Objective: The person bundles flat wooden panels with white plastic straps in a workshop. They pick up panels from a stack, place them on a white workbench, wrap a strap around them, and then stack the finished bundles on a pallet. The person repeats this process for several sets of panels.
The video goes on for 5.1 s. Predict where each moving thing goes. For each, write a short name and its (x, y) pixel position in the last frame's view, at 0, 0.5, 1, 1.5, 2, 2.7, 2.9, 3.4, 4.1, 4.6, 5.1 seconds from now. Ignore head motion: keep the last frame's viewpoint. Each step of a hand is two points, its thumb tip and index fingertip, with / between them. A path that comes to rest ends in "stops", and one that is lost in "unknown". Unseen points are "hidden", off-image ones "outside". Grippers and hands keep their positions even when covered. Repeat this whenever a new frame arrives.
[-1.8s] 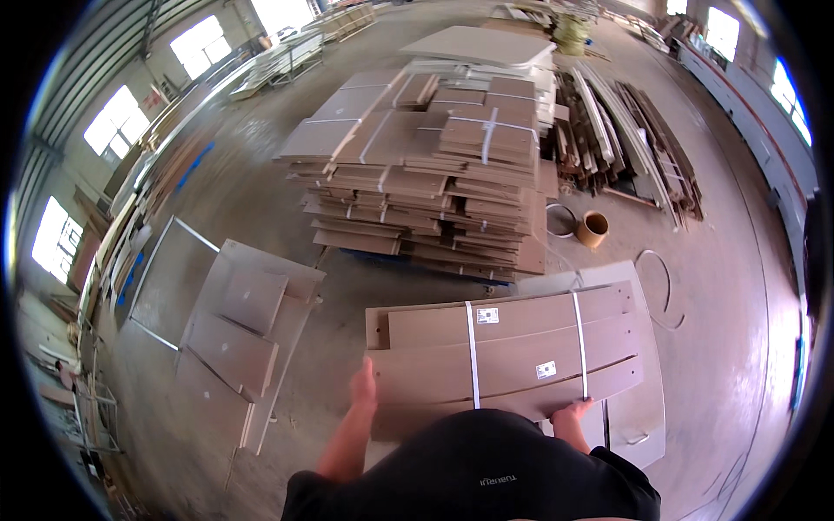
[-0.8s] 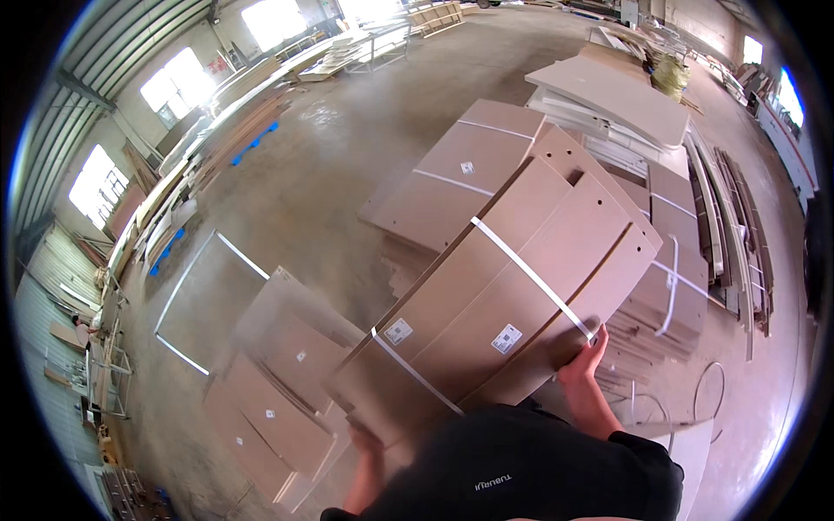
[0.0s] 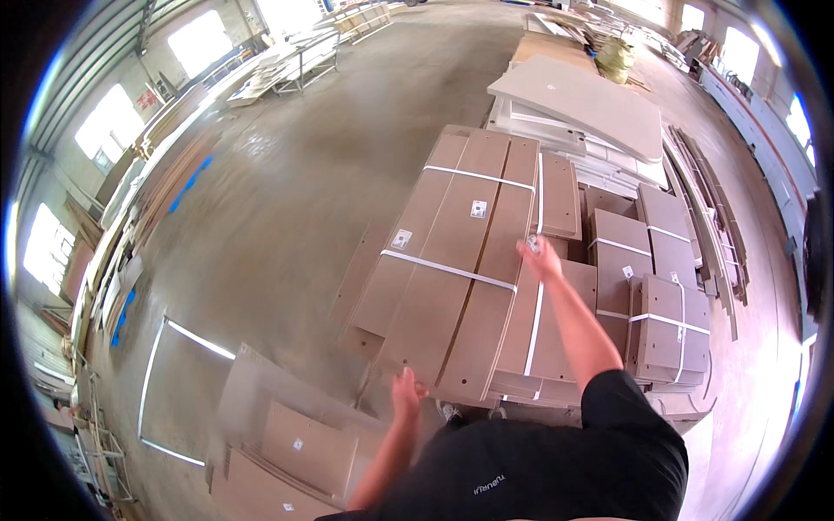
strapped bundle of long brown wooden panels: (456, 245) (456, 230) (448, 223) (450, 224) (450, 224) (450, 224) (450, 224) (450, 224) hidden hidden hidden
left hand: (403, 371)/(412, 370) (419, 362)/(421, 363) (431, 372)/(411, 364) (433, 470)/(420, 467) (443, 520)/(440, 518) outside outside outside outside outside outside
right hand: (520, 247)/(539, 237) (494, 312)/(504, 319) (485, 305)/(501, 305) (479, 325)/(483, 336) (486, 315)/(488, 330) (439, 468)/(443, 465) (423, 477)/(428, 476) (332, 512)/(342, 511) outside outside outside

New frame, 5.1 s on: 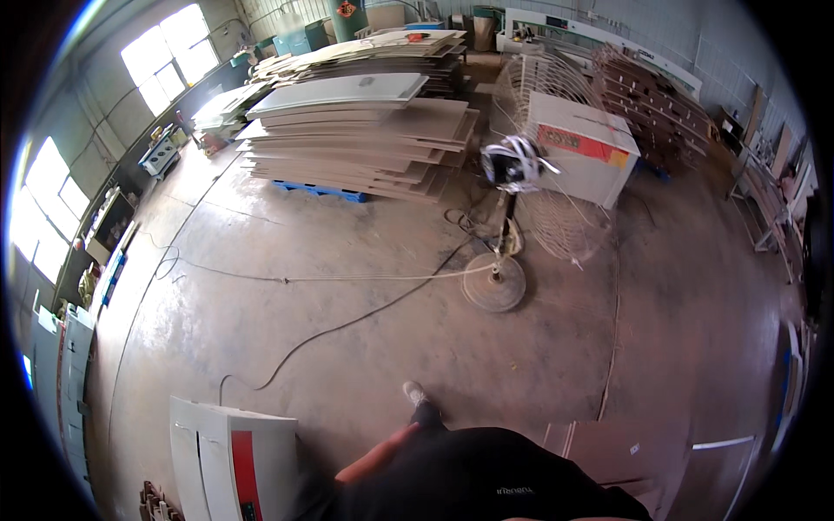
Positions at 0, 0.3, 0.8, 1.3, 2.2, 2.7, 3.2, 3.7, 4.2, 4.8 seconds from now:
left hand: (421, 422)/(422, 423) (392, 376)/(399, 381) (348, 304)/(349, 307) (318, 246)/(320, 250) (316, 180)/(315, 183) (316, 165)/(317, 169) (314, 161)/(314, 166) (320, 168)/(322, 173) (323, 169)/(325, 176) (391, 265)/(394, 265)
right hand: (526, 428)/(531, 429) (470, 371)/(480, 372) (423, 267)/(426, 274) (390, 166)/(393, 169) (372, 91)/(376, 86) (375, 93)/(378, 87) (369, 90)/(378, 80) (362, 90)/(367, 82) (354, 152)/(357, 159) (334, 184)/(336, 189)

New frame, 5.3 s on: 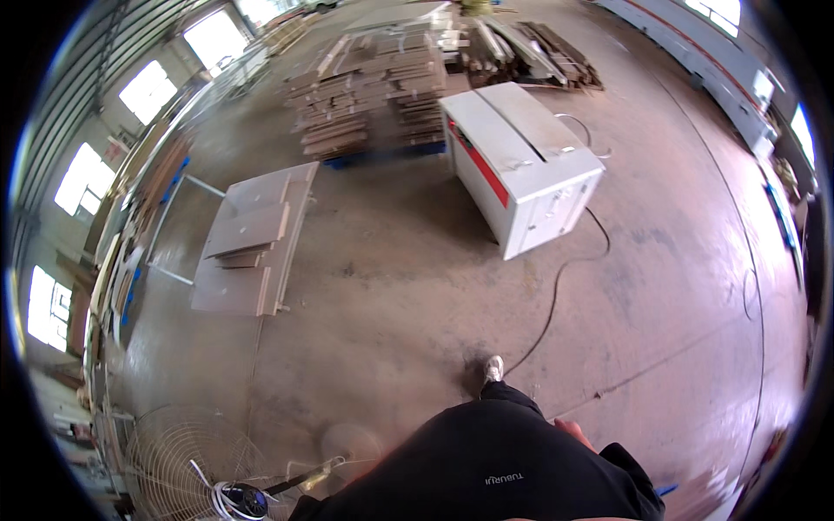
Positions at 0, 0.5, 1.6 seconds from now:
left hand: (413, 440)/(412, 440) (400, 356)/(405, 359) (318, 298)/(324, 302)
right hand: (555, 416)/(551, 426) (498, 259)/(499, 268) (345, 178)/(349, 183)

